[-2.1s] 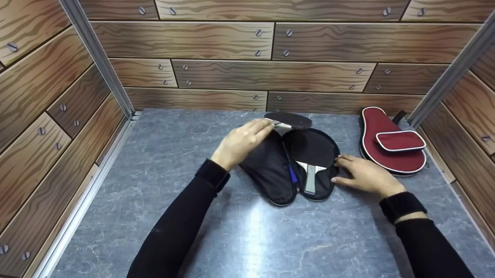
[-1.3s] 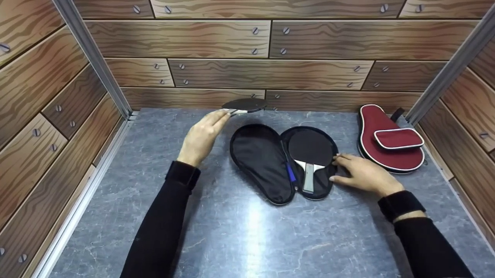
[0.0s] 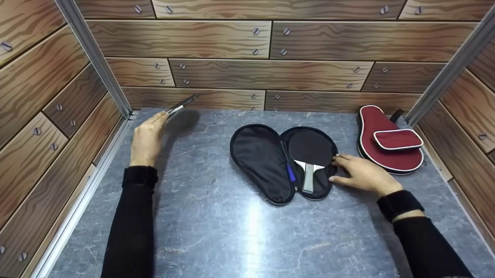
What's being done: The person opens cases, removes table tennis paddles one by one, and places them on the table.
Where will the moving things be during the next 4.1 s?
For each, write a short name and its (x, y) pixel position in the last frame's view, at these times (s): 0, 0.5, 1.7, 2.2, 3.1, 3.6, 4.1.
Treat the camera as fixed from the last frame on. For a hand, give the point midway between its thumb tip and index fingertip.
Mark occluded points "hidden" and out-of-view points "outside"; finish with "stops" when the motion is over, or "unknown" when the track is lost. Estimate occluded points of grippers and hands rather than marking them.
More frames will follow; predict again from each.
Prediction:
black table tennis paddle: (181, 105) (165, 109) (155, 120) stops
blue paddle case with black lining: (286, 164) (286, 164) (286, 164) (286, 164) (283, 166) (277, 174) (270, 180)
left hand: (178, 123) (162, 125) (163, 143) (164, 153) (167, 156) (170, 154) (198, 139)
right hand: (335, 173) (335, 174) (335, 173) (335, 173) (333, 177) (329, 184) (323, 188)

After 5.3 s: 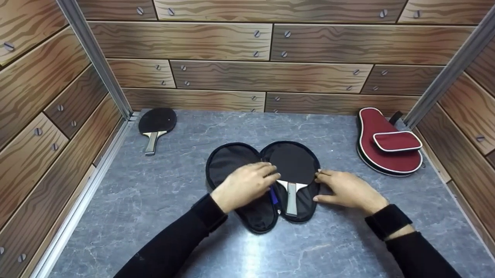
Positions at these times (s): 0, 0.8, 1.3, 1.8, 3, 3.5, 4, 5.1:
black table tennis paddle: (292, 168) (292, 168) (291, 168) (292, 167) (292, 161) (290, 155) (287, 154) (276, 139)
left hand: (281, 183) (297, 214) (300, 214) (298, 212) (302, 191) (294, 176) (288, 170) (269, 150)

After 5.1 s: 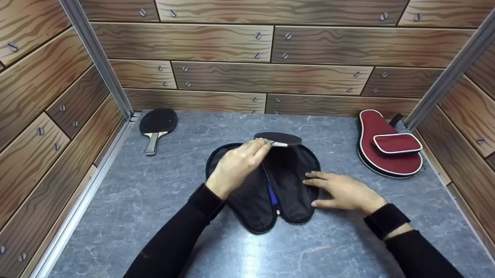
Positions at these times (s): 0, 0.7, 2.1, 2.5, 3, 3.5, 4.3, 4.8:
black table tennis paddle: (277, 140) (249, 123) (206, 118) (197, 120) (195, 124) stops
left hand: (269, 151) (243, 137) (207, 130) (202, 134) (200, 147) (203, 151) (197, 156) (197, 156)

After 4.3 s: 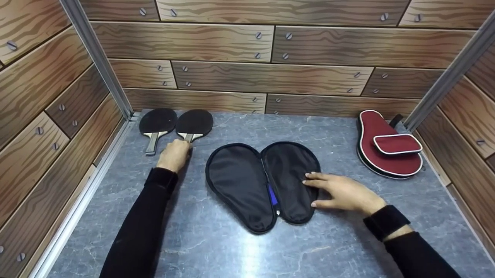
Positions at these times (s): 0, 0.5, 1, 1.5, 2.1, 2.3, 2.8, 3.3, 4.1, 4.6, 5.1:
left hand: (197, 156) (197, 156) (205, 155) (212, 154) (222, 163) (223, 162) (226, 156) (233, 151) (244, 146) (256, 156) (262, 157)
right hand: (313, 195) (313, 196) (313, 195) (313, 195) (313, 195) (313, 195) (313, 195) (311, 196) (307, 198) (301, 202) (296, 208)

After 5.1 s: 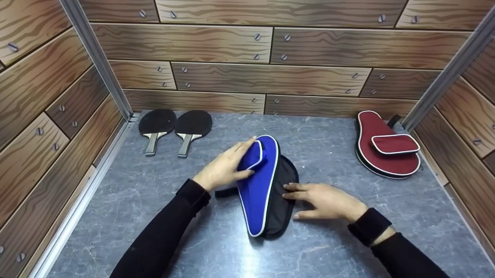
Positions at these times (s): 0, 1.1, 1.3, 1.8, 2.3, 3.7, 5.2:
blue paddle case with black lining: (261, 185) (262, 192) (260, 194) (259, 196) (258, 197) (213, 184) (201, 179)
left hand: (261, 157) (274, 169) (274, 173) (279, 183) (284, 204) (232, 197) (245, 161)
right hand: (295, 207) (306, 203) (306, 202) (307, 197) (307, 192) (308, 192) (335, 150)

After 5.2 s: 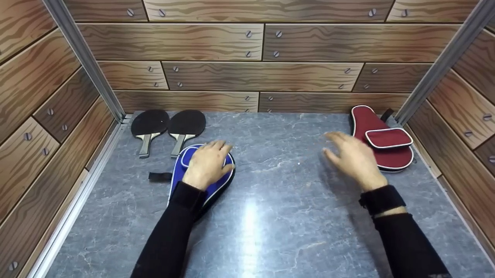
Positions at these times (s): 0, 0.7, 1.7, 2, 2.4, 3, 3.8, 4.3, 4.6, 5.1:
red paddle case: (381, 140) (379, 139) (373, 143) (364, 143) (352, 145) (326, 149) (293, 156) (286, 158) (284, 155) (284, 155)
left hand: (240, 160) (243, 148) (245, 150) (246, 150) (247, 151) (256, 154) (295, 158) (298, 164) (294, 161) (293, 160)
right hand: (329, 146) (366, 133) (374, 143) (365, 145) (352, 147) (329, 152) (307, 157) (301, 157) (310, 154) (319, 167)

